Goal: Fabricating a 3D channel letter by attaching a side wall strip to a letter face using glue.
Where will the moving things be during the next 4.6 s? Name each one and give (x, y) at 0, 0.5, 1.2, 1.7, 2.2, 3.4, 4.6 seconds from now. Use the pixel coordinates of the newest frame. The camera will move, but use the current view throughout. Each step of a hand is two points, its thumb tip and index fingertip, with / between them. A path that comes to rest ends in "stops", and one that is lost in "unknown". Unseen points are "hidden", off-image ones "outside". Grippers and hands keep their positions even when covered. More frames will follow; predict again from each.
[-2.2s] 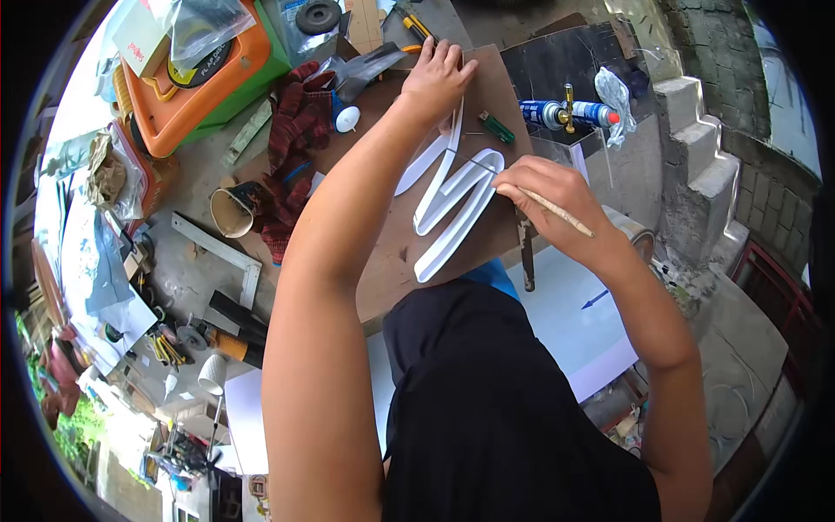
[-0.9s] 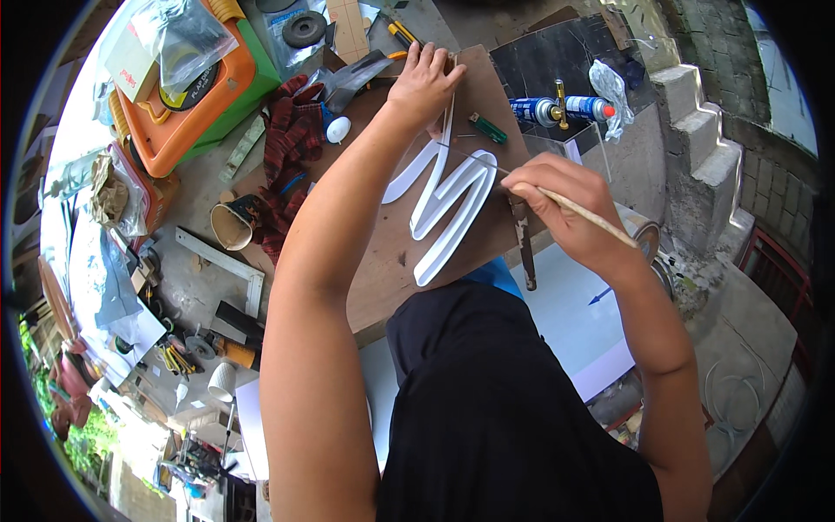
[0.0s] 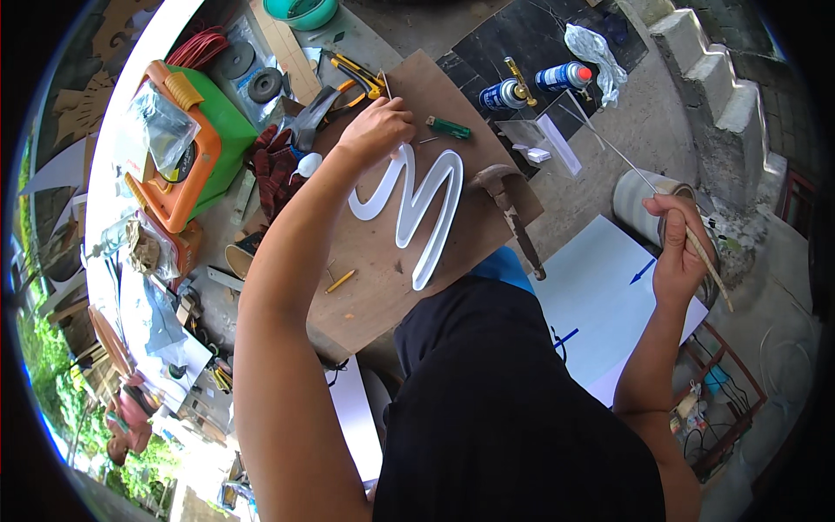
thin metal rod with wooden handle: (658, 196) (665, 201) (665, 175) (592, 127) (568, 113) (548, 119) (549, 117)
left hand: (400, 150)/(403, 140) (394, 153)/(396, 142) (391, 139)/(409, 129) (371, 255)/(370, 237) (351, 261)/(341, 251) (365, 309)/(356, 303) unknown
right hand: (672, 211)/(658, 199) (679, 214)/(665, 202) (667, 173)/(654, 161) (593, 153)/(571, 118) (565, 123)/(566, 115) (550, 130)/(551, 121) (551, 131)/(551, 119)

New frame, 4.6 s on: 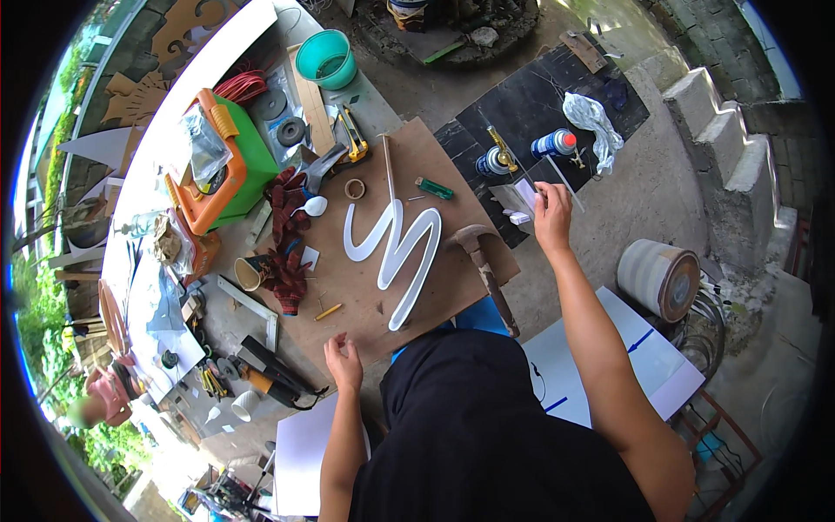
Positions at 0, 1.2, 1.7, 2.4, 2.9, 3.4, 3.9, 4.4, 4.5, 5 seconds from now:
right hand: (537, 197)/(537, 185) (488, 196)/(485, 193) (403, 227)/(417, 219) (415, 231)/(427, 219) (415, 223)/(431, 213) (416, 225)/(432, 215) (418, 211)/(429, 212) (481, 238)/(476, 229) (492, 250)/(487, 241) (522, 269)/(515, 263)

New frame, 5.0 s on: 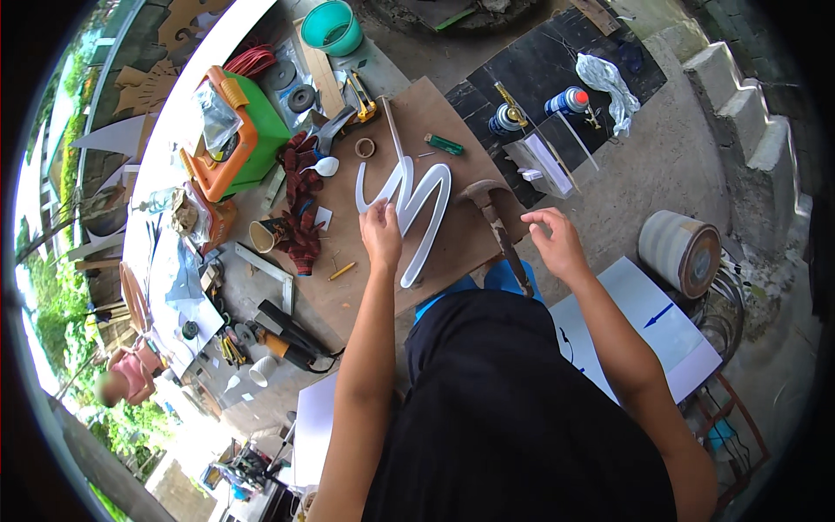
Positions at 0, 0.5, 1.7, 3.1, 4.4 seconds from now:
yellow and black utility knife: (361, 94) (361, 94) (361, 94) (361, 94) (379, 76)
left hand: (389, 205)/(384, 201) (380, 293)/(377, 288) (350, 311)/(351, 308) (347, 329)/(348, 326) (408, 194)/(401, 194)
right hand: (535, 226)/(528, 220) (516, 226)/(508, 221) (425, 253)/(425, 247) (409, 132)/(407, 129) (390, 91)/(393, 69)

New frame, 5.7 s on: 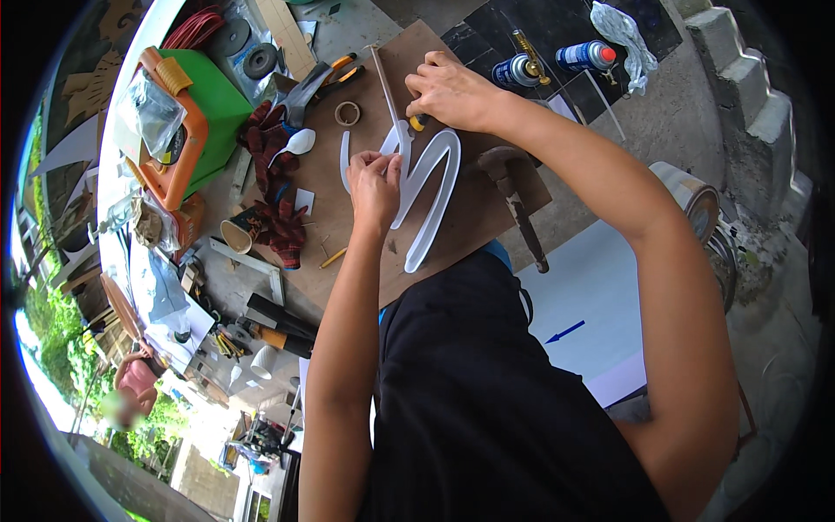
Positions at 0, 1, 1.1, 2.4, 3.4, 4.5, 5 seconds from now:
white channel letter with side wall strip: (414, 187) (414, 185) (414, 186) (415, 185) (412, 185) (414, 193) (350, 239)
yellow and black utility knife: (419, 120) (412, 120) (413, 121) (414, 119) (475, 144) (476, 140) (434, 129)
left hand: (398, 159)/(392, 157) (397, 161)/(389, 162) (397, 161)/(390, 162) (395, 159)/(389, 159) (389, 163)/(374, 150) (387, 156)/(384, 151) (327, 216)/(328, 199)
right hand: (425, 107)/(413, 114) (417, 106)/(413, 110) (417, 106)/(414, 110) (419, 104)/(410, 108) (466, 159)/(480, 141) (469, 157)/(481, 155) (421, 148)/(436, 144)

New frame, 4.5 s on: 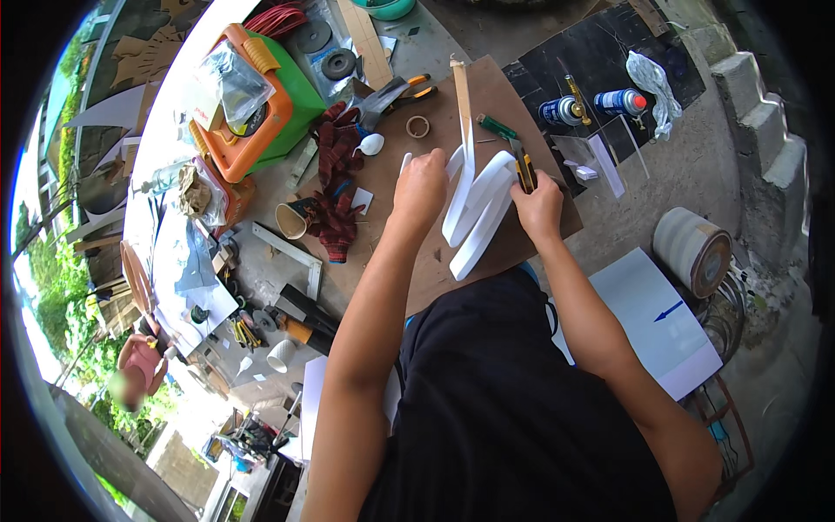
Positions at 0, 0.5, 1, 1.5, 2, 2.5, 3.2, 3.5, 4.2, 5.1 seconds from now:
white channel letter with side wall strip: (470, 205) (438, 208) (360, 298) (341, 335) (323, 331) (348, 318) (353, 307) (332, 306) (355, 322) (354, 299)
yellow and black utility knife: (524, 167) (503, 144) (408, 274) (345, 317) (320, 316) (337, 303) (348, 286) (352, 277) (336, 301) (366, 313)
left hand: (445, 171)/(442, 167) (401, 208)/(403, 195) (345, 316)/(337, 300) (347, 351)/(322, 336) (334, 346)/(306, 334) (347, 326)/(324, 310) (351, 323)/(330, 306) (372, 344)/(320, 344) (356, 317)/(337, 295) (337, 297)/(345, 284)
right hand: (515, 182)/(525, 182) (485, 164)/(497, 164) (392, 289)/(395, 275) (339, 331)/(349, 325) (321, 332)/(327, 323) (340, 316)/(341, 307) (351, 305)/(348, 292) (354, 299)/(354, 287) (338, 324)/(336, 305) (378, 323)/(359, 304)

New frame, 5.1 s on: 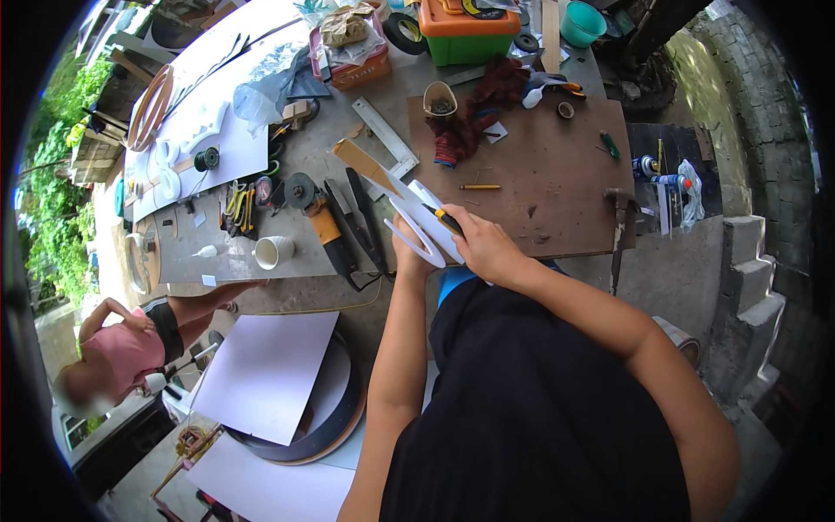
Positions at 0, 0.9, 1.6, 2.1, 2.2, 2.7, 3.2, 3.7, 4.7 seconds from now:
white channel letter with side wall strip: (417, 219) (429, 222) (427, 221) (429, 220) (428, 220) (427, 221) (428, 220) (427, 223) (451, 188)
yellow and black utility knife: (450, 222) (445, 229) (440, 229) (441, 232) (441, 231) (443, 233) (441, 230) (451, 230) (460, 118)
left hand: (405, 206)/(417, 200) (435, 235)/(422, 220) (435, 235)/(425, 218) (436, 234)/(431, 221) (436, 235)/(429, 220) (435, 237)/(430, 222) (437, 236)/(432, 221) (434, 239)/(425, 219) (456, 216)/(432, 171)
right hand: (456, 239)/(449, 209) (460, 252)/(444, 213) (454, 247)/(438, 211) (458, 255)/(443, 218) (459, 256)/(444, 219) (461, 259)/(444, 216) (460, 253)/(443, 216) (467, 250)/(449, 209) (438, 159)/(446, 135)

